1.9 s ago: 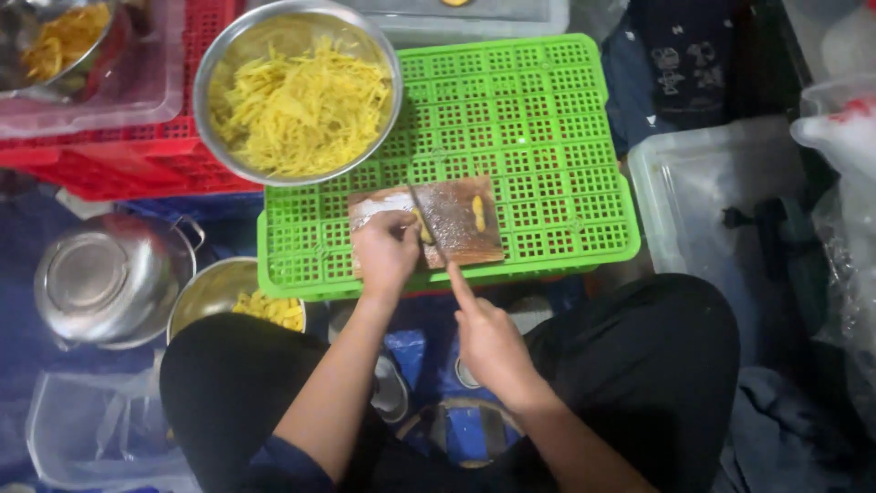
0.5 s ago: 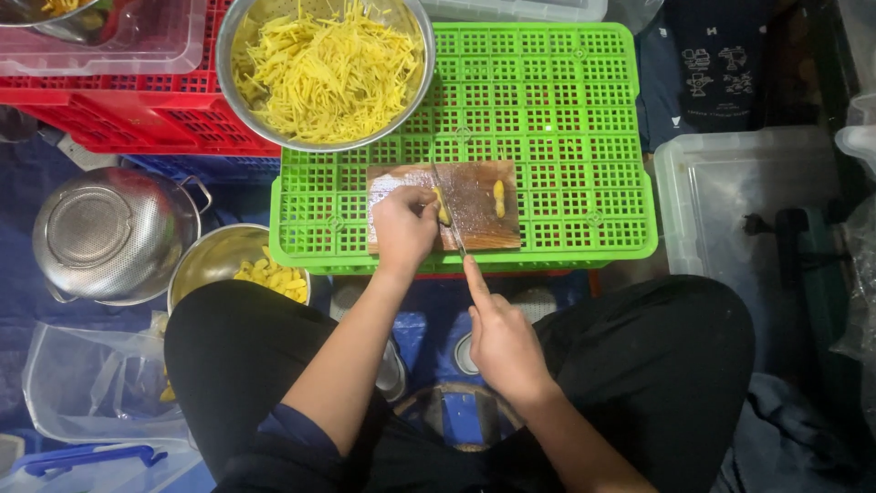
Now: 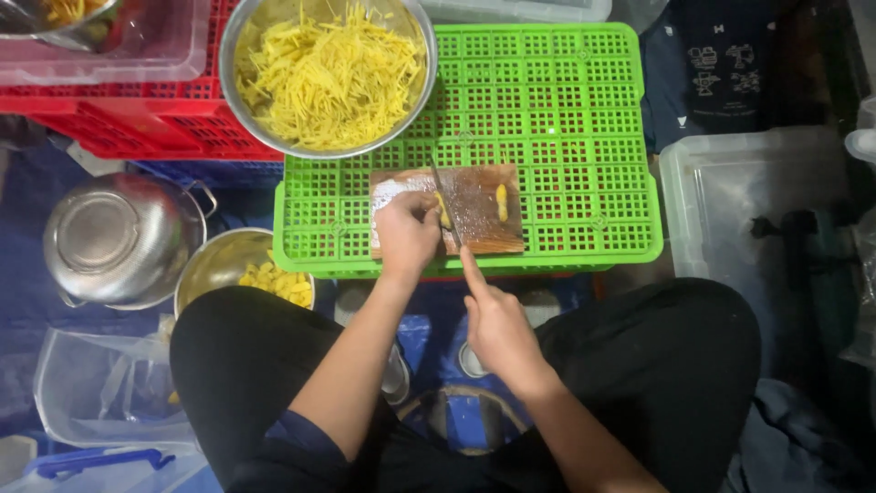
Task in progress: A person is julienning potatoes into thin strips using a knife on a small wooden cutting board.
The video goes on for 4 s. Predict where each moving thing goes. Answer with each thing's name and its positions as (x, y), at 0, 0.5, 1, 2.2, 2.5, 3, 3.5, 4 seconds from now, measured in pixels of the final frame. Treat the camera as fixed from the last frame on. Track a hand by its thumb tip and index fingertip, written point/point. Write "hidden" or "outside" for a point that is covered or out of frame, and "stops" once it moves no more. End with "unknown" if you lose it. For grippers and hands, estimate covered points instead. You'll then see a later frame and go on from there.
right hand: (470, 299)/(462, 243) (480, 308)/(476, 250) (477, 312)/(476, 251) (475, 319)/(472, 259) (467, 302)/(460, 244) (472, 303)/(467, 246) (476, 310)/(470, 252) (472, 310)/(465, 252)

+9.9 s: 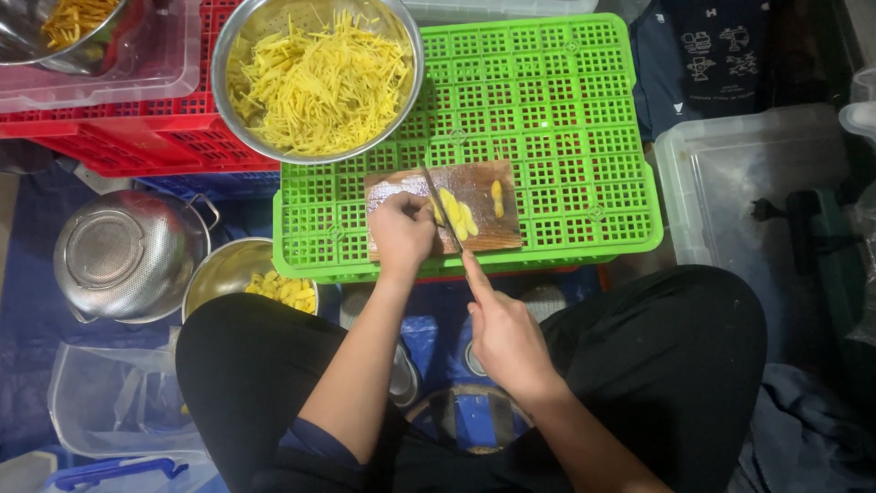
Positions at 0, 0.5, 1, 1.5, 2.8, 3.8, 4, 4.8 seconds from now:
red-handled knife: (456, 240) (454, 240) (450, 231) (465, 241) (479, 227) (464, 242) (464, 248) (454, 255)
peeled yellow potato piece: (435, 214) (435, 212) (436, 215) (440, 214) (434, 205) (508, 201) stops
left hand: (428, 211)/(429, 209) (428, 211)/(429, 209) (428, 213)/(429, 210) (430, 211)/(431, 209) (444, 224)/(436, 204) (502, 198)/(510, 195) (486, 194)/(494, 187) (432, 241)/(430, 245)
right hand: (475, 310)/(465, 250) (474, 310)/(463, 249) (466, 292)/(457, 235) (485, 312)/(476, 252) (498, 297)/(485, 241) (485, 311)/(470, 275) (486, 314)/(468, 269) (491, 310)/(463, 274)

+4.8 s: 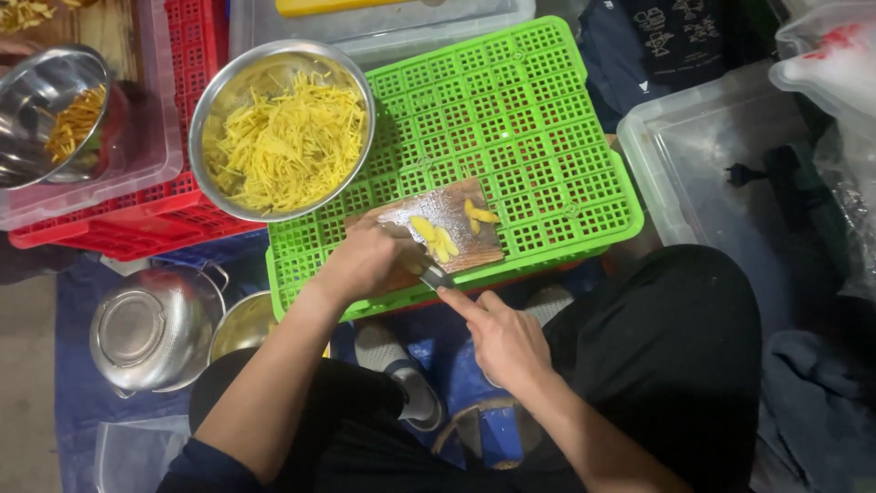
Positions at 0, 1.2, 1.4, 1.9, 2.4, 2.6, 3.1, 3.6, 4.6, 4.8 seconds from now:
red-handled knife: (431, 275) (423, 267) (420, 272) (523, 301) (513, 270) (509, 270) (490, 264) (431, 286) (439, 274) (436, 273)
stack of thin potato slices: (423, 229) (423, 229) (423, 229) (413, 234) (413, 238) (408, 241) (406, 233) (354, 255) (388, 228) (393, 233)
left hand: (409, 264)/(409, 268) (391, 253)/(399, 260) (400, 244)/(410, 240) (405, 229)/(408, 227) (395, 238)/(409, 227) (386, 240)/(405, 232) (390, 224)/(406, 222) (341, 247)/(350, 242) (391, 245)/(377, 221) (387, 254)/(381, 226)
right hand: (475, 324)/(443, 293) (470, 322)/(439, 290) (472, 326)/(437, 294) (559, 360)/(535, 314) (553, 344)/(532, 284) (554, 346)/(530, 286) (530, 334)/(516, 277) (490, 344)/(473, 293) (470, 336)/(459, 285) (472, 337)/(463, 283)

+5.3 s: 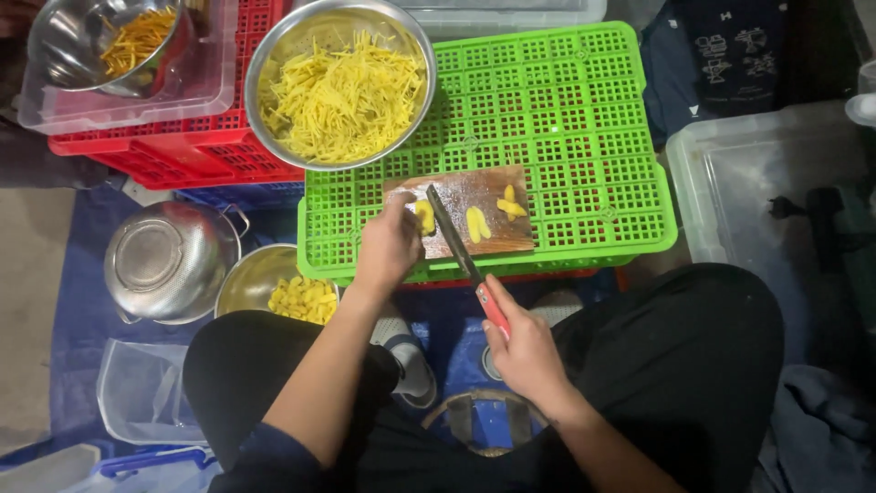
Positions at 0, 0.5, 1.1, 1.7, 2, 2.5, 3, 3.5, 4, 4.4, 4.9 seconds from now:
left hand: (412, 230)/(413, 201) (418, 214)/(401, 196) (417, 222)/(414, 211) (416, 229)/(410, 207) (409, 221)/(405, 204) (388, 208)/(387, 199) (382, 199)/(357, 181) (364, 204)/(353, 197) (370, 220)/(370, 200) (374, 215)/(374, 197) (420, 233)/(411, 201)

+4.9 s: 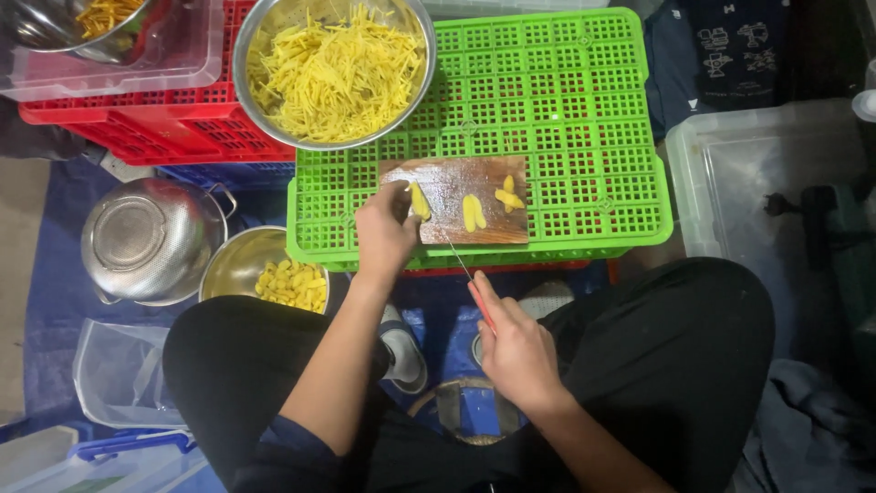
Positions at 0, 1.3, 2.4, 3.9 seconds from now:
red-handled knife: (458, 259) (454, 245) (446, 238) (435, 232)
left hand: (415, 221)/(407, 188) (426, 232)/(420, 210) stops
right hand: (487, 327)/(482, 272) (488, 315)/(477, 257) (473, 306)/(461, 253) (458, 292)/(445, 241)

